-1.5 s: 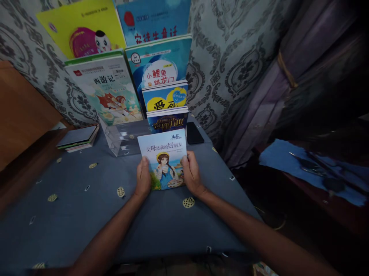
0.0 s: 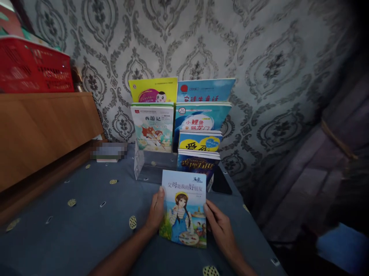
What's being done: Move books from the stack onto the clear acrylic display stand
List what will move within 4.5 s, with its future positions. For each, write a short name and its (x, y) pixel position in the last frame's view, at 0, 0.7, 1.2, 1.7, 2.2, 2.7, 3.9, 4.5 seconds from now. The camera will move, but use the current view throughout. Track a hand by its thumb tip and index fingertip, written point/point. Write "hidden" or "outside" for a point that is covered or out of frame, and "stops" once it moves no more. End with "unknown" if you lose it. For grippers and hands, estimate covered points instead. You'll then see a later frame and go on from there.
light blue books with girl on cover: (184, 209) (181, 208) (173, 203) (163, 204) (145, 192) (139, 181) (146, 146) (149, 141)
left hand: (161, 186)/(169, 193) (167, 186)/(169, 184) (157, 207)/(162, 194) (146, 204)/(149, 195) (137, 190)/(140, 182) (132, 171)/(133, 170) (136, 148)/(137, 145) (137, 146)/(139, 141)
right hand: (203, 204)/(193, 198) (200, 207)/(191, 199) (194, 209)/(186, 200) (182, 221)/(177, 222) (167, 209)/(157, 200) (164, 185)/(155, 175) (163, 155)/(161, 143) (162, 151)/(165, 134)

